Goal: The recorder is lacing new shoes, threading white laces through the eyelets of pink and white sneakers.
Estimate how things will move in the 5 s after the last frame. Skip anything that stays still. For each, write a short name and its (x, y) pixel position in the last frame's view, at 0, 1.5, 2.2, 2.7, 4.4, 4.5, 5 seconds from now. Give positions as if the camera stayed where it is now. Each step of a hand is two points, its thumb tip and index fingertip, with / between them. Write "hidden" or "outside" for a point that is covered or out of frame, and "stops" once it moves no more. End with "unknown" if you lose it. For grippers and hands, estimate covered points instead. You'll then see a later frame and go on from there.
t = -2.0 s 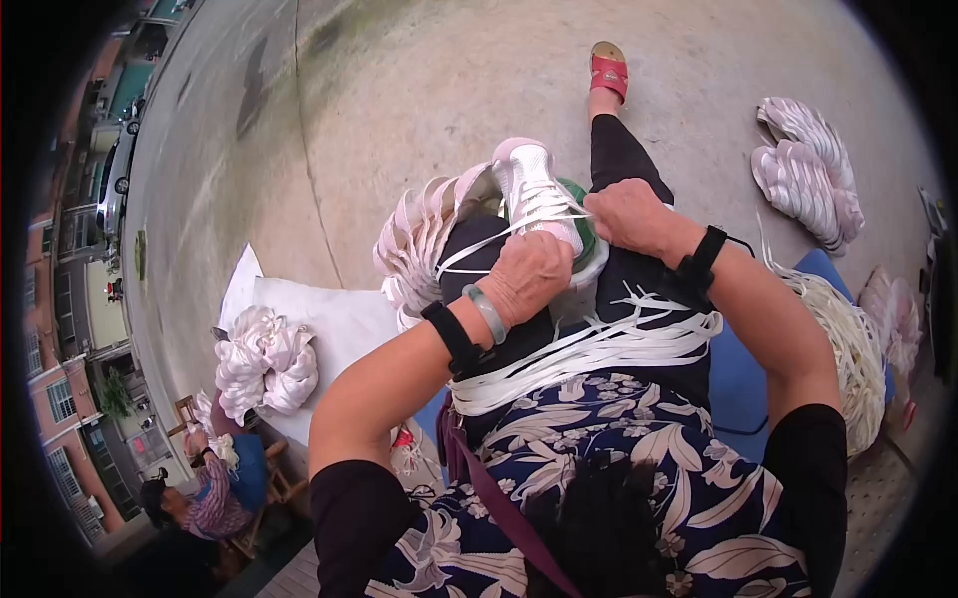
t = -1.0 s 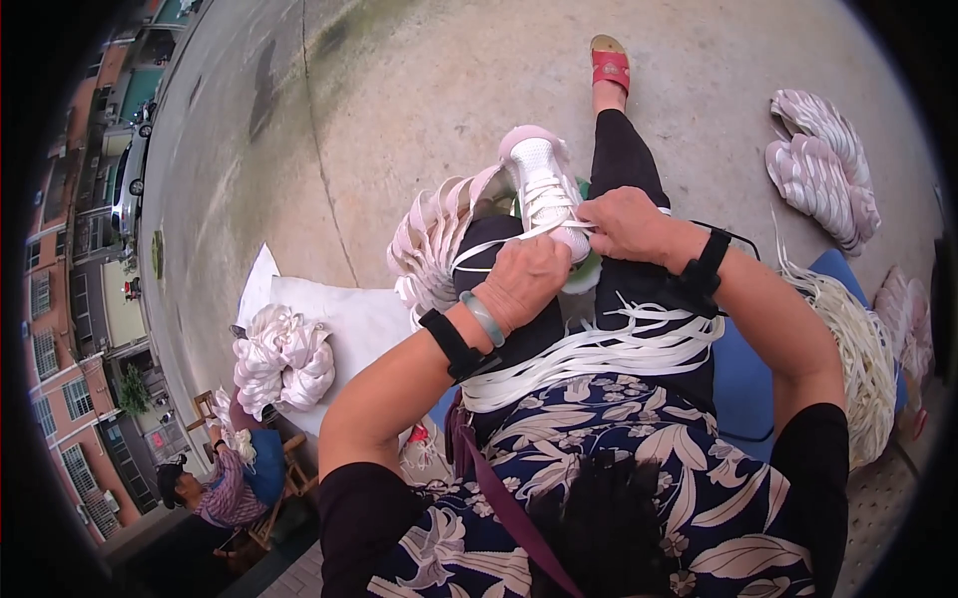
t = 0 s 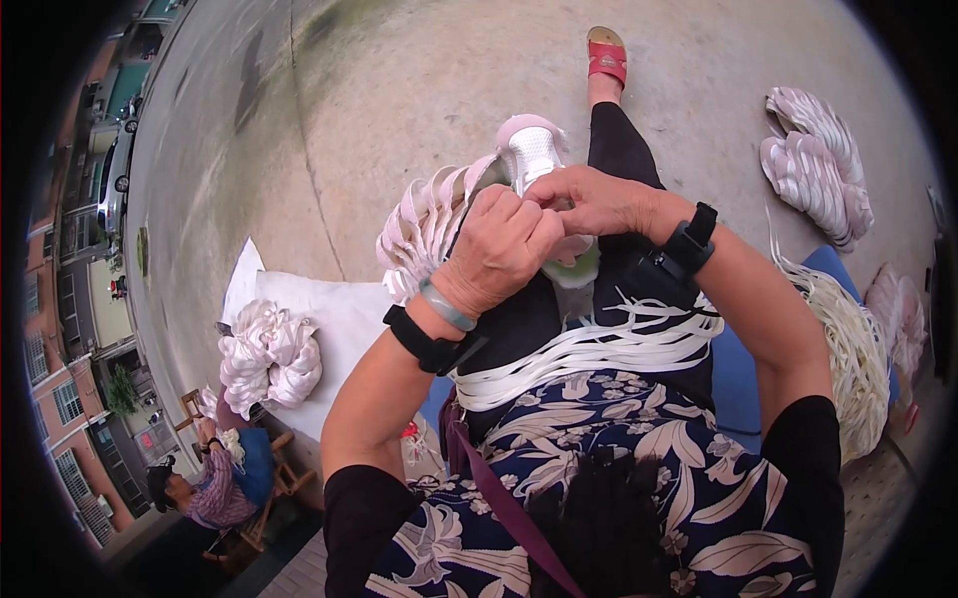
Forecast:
white shoelace: (545, 202) (576, 191) (536, 198) (520, 214) (548, 186) stops
left hand: (551, 233)/(545, 227) (478, 133)/(489, 122) (171, 254)/(171, 247) (182, 271)/(185, 260) (537, 221)/(537, 215) stops
right hand: (548, 230)/(533, 220) (830, 131)/(806, 110) (849, 159)/(840, 146) unknown

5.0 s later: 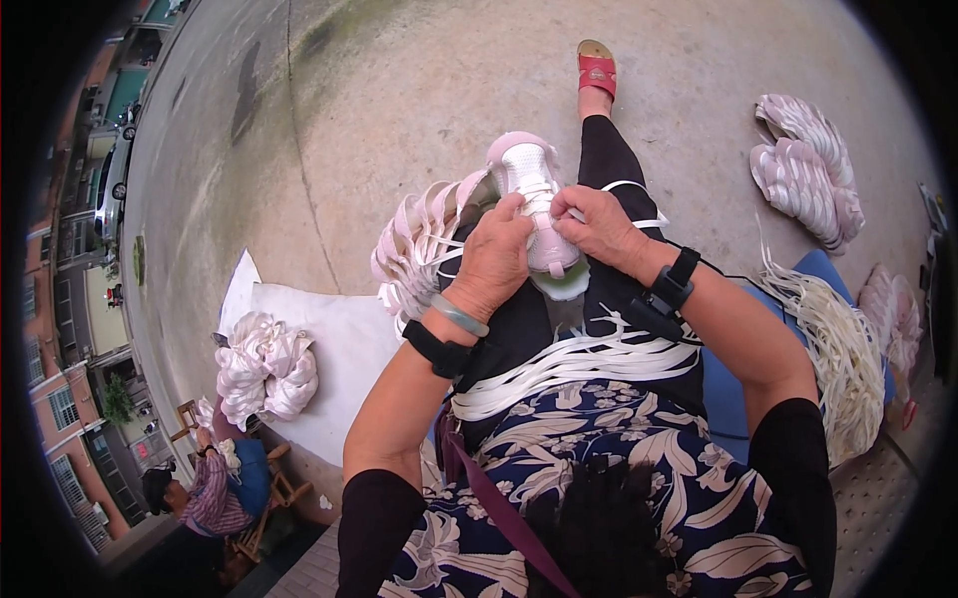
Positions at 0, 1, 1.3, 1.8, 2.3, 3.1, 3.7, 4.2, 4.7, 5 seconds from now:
left hand: (530, 238)/(534, 230) (528, 241)/(530, 239) (533, 234)/(532, 225) (536, 229)/(534, 220) (536, 243)/(520, 243) (529, 240)/(525, 226) (646, 269)/(636, 263) (533, 239)/(531, 229) stops
right hand: (560, 225)/(560, 214) (561, 227)/(559, 218) (560, 223)/(558, 216) (555, 221)/(559, 219) (717, 227)/(722, 227) (701, 159)/(703, 159) (721, 193)/(715, 192) (573, 219)/(577, 213) (570, 226)/(575, 222) (562, 227)/(568, 223)

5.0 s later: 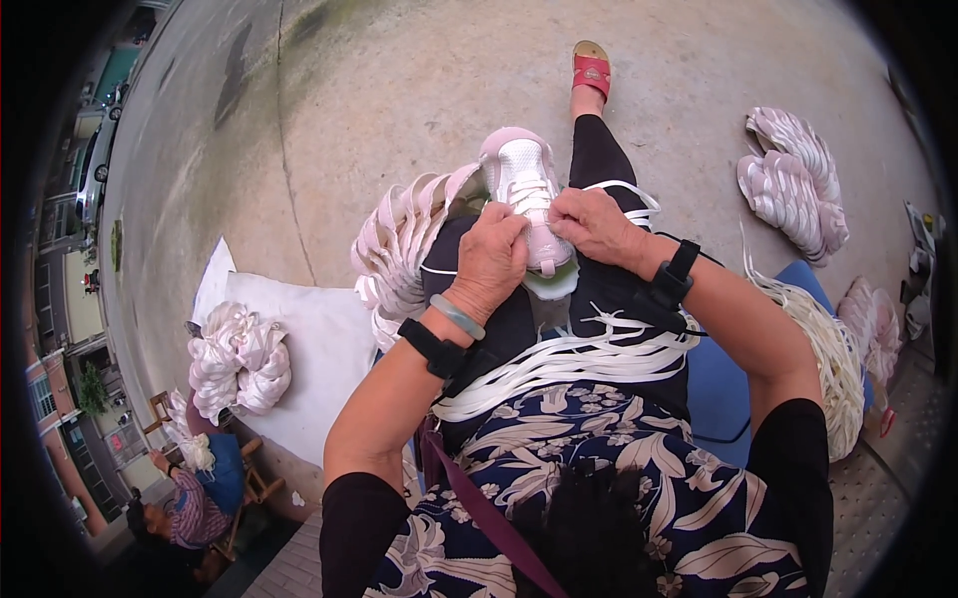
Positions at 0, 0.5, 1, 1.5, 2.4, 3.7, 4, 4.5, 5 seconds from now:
left hand: (518, 235)/(525, 221) (517, 239)/(523, 223) (524, 227)/(520, 225) (379, 261)/(379, 260) (499, 242)/(498, 240) (326, 355)/(325, 359) (292, 352)/(296, 361) (403, 295)/(409, 319) (509, 226)/(508, 247)
right hand: (553, 226)/(558, 222) (555, 225)/(562, 220) (541, 227)/(549, 226) (579, 205)/(575, 197) (572, 185)/(564, 193) (741, 237)/(742, 234) (785, 245)/(782, 241) (640, 212)/(645, 232) (565, 226)/(565, 230)

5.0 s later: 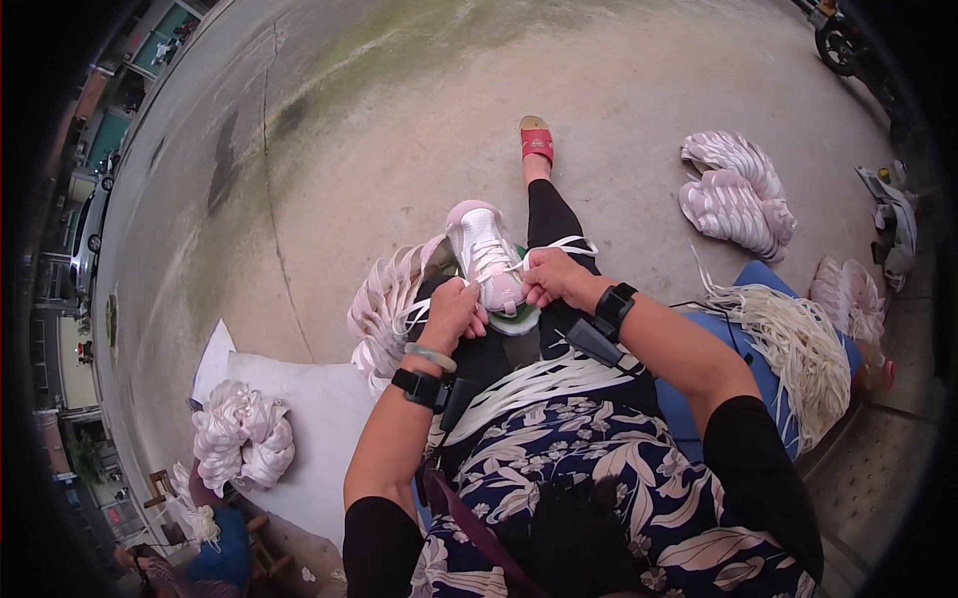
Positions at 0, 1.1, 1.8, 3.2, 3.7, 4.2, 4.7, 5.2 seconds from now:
left hand: (475, 284)/(476, 301) (463, 298)/(466, 306) (463, 290)/(467, 298) (483, 291)/(468, 288) (487, 298)/(476, 292) (469, 277)/(464, 279) (469, 286)/(468, 284) (471, 286)/(473, 276)
right hand: (521, 277)/(522, 280) (523, 266)/(522, 271) (519, 267)/(523, 272) (499, 281)/(495, 273) (492, 282)/(489, 276) (478, 269)/(475, 268) (478, 273)/(483, 272) (532, 283)/(536, 282)

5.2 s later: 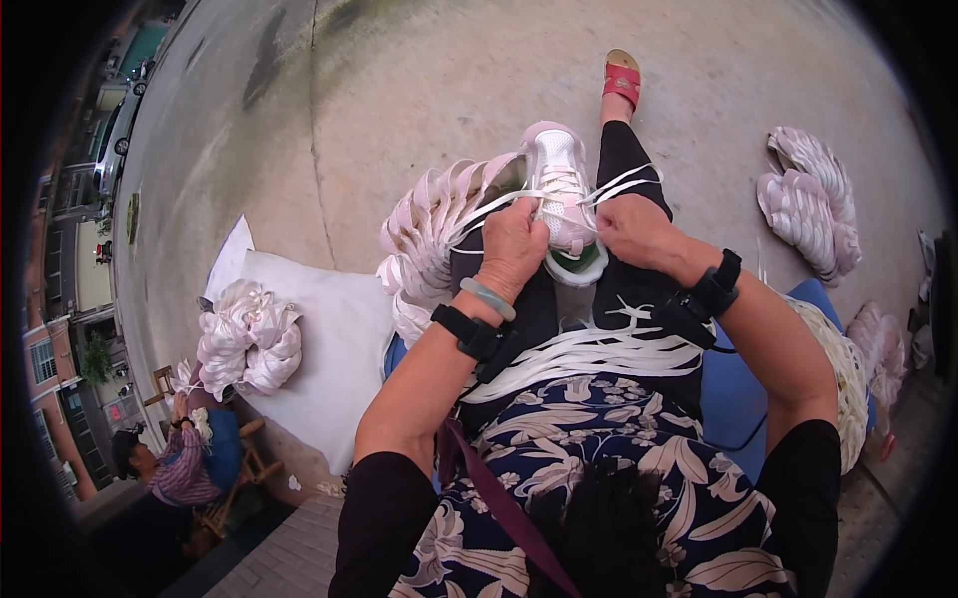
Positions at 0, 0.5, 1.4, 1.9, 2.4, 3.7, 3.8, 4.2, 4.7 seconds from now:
left hand: (537, 220)/(539, 210) (527, 209)/(517, 208) (540, 178)/(539, 200) (544, 210)/(535, 215) (553, 210)/(544, 207) (583, 211)/(582, 205) (578, 214)/(576, 211) (374, 298)/(374, 298) (451, 271)/(447, 252)
right hand: (606, 234)/(608, 233) (725, 286)/(729, 284) (646, 255)/(648, 258) (648, 251)/(654, 250) (659, 262)/(661, 269) (598, 224)/(596, 213) (599, 226)/(597, 215) (598, 230)/(595, 214) (593, 204)/(589, 200)

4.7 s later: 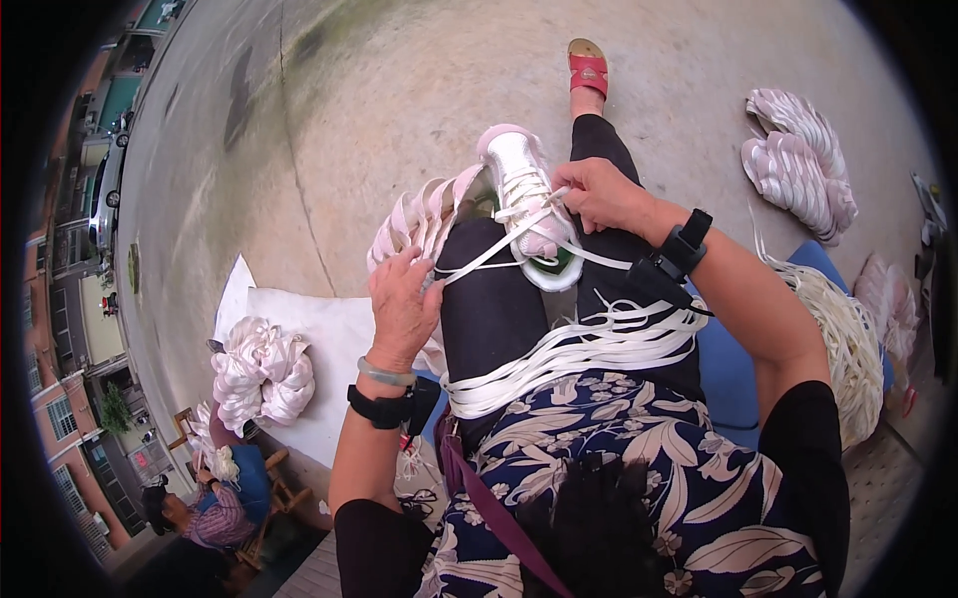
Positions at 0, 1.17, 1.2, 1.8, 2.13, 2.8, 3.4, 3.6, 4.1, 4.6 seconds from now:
left hand: (435, 290)/(429, 272) (515, 248)/(504, 249) (514, 248)/(504, 250) (497, 236)/(490, 240) (509, 244)/(504, 240) (504, 233)/(499, 237) (470, 242)/(474, 238) (453, 257)/(452, 249) (384, 282)/(381, 277) (461, 285)/(458, 314)
right hand: (565, 203)/(562, 199) (585, 199)/(586, 194) (583, 200)/(583, 193) (560, 214)/(564, 216) (560, 206)/(562, 214) (587, 199)/(587, 211) (590, 263)/(599, 252) (604, 246)/(610, 245) (711, 211)/(709, 206) (660, 210)/(670, 236)

